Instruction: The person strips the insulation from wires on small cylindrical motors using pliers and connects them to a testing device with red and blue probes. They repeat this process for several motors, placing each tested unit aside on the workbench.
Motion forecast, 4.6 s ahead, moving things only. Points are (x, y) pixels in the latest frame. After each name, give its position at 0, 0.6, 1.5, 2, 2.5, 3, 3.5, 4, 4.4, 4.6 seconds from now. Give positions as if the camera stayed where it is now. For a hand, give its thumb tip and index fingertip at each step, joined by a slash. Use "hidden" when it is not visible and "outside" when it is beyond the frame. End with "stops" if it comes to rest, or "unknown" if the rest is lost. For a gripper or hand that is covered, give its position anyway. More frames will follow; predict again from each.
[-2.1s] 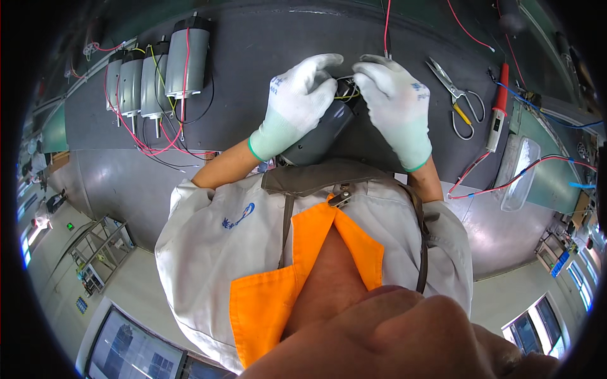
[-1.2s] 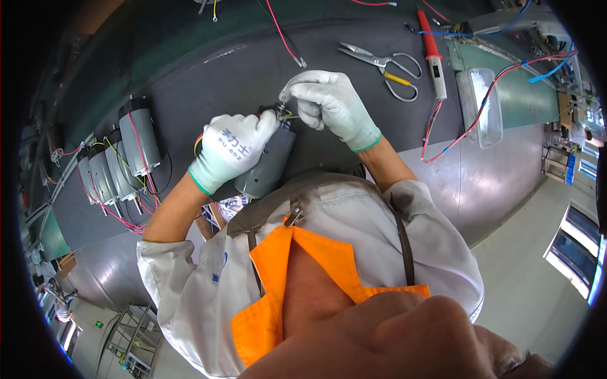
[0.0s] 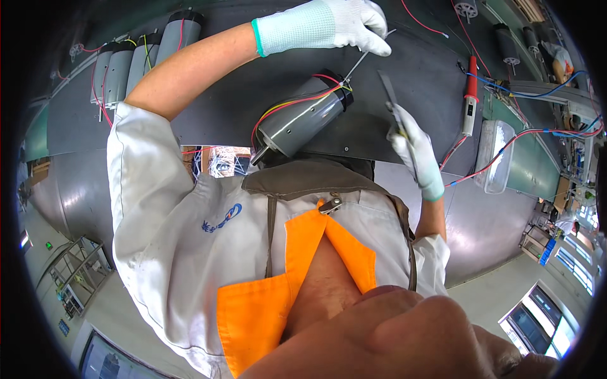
gray cylindrical motor with wires: (303, 117) (303, 117) outside outside outside outside outside outside outside outside
scissors with yellow-wrapped handle: (396, 114) (420, 104) (441, 116) stops
red and white test probe: (470, 95) (470, 95) (470, 95) (470, 95) (470, 95) (470, 95) (470, 95) (473, 91) outside outside
blue test lead with clip: (491, 83) (491, 83) (491, 83) (495, 86) (377, 55) (348, 3) outside outside outside outside
white cable tie: (365, 54) (215, 131) hidden hidden hidden hidden hidden hidden hidden hidden
left hand: (370, 49)/(385, 51) (238, 111)/(237, 100) outside (245, 21)/(242, 14) (268, 7)/(288, 7) outside outside outside outside outside
right hand: (386, 141)/(395, 106) (412, 118)/(427, 100) outside (498, 94)/(502, 94) (332, 50)/(316, 40) (310, 6)/outside outside (462, 101)/(477, 97) (353, 2)/outside outside

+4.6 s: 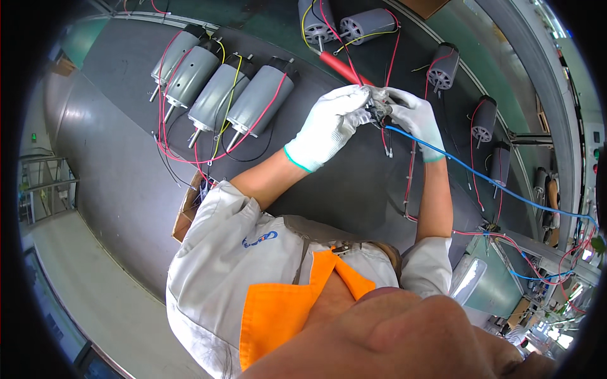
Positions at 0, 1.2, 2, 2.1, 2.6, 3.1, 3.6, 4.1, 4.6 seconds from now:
gray cylindrical motor with wires: (316, 19) (309, 16) (301, 14) stops
gray cylindrical motor with wires: (443, 66) (443, 66) (424, 49) (420, 51) (371, 141) (355, 170) (334, 153) (329, 190) (333, 209)
red and white test probe: (353, 77) (469, 235) stops
blue test lead with clip: (403, 134) (403, 117) (488, 208) (493, 217) stops
left hand: (357, 91)/(375, 91) (364, 70)/(371, 81) (385, 108)/(393, 90) (359, 92)/(355, 73) (365, 115)/(357, 115) (348, 152)/(338, 159) (360, 128)/(335, 134) (361, 167)/(350, 156) (355, 185)/(355, 180)
right hand: (389, 109)/(387, 93) (450, 206)/(472, 193) (419, 66)/(439, 63) (415, 64)/(436, 62) (366, 188)/(376, 153) (391, 154)/(394, 131) (334, 250)/(330, 231) (469, 262)/(471, 263) (472, 271)/(475, 267)

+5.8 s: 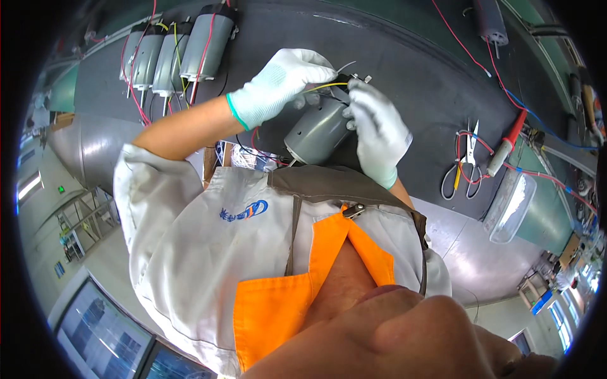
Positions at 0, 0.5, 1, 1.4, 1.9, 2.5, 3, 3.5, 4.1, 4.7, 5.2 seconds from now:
gray cylindrical motor with wires: (320, 128) (326, 129) (334, 137) (341, 139) (338, 142) (340, 139) (339, 139) (339, 139) (339, 129) outside outside
scissors with yellow-wrapped handle: (469, 159) (469, 159) (469, 159) (469, 159) (469, 159) (470, 159) (427, 180) (405, 143) (451, 151) stops
blue test lead with clip: (526, 109) (526, 109) (526, 109) (526, 109) (526, 109) (526, 109) (526, 109) (526, 109) (526, 109) (526, 109) (435, 104)
white cable tie: (342, 68) (359, 78) (376, 88) (393, 86) (393, 109) (401, 78) (400, 74) (401, 74) hidden hidden hidden
left hand: (333, 70)/(330, 78) (347, 85)/(346, 82) (368, 90)/(373, 83) (362, 96)/(367, 84) (372, 118)/(372, 113) (372, 113)/(386, 95) (408, 66)/(410, 82) (407, 55)/(413, 69) (332, 125)/(332, 78) (283, 24)/(295, 16) (336, 1)/(358, 5)
right hand: (354, 105)/(354, 89) (372, 83)/(382, 56) (385, 90)/(381, 78) (413, 78)/(409, 78) (415, 107)/(398, 109) (444, 161)/(449, 163) (422, 205)/(442, 183) (392, 162)/(414, 131) (363, 115)/(357, 119) (514, 132)/(516, 127) (397, 92)/(387, 87)

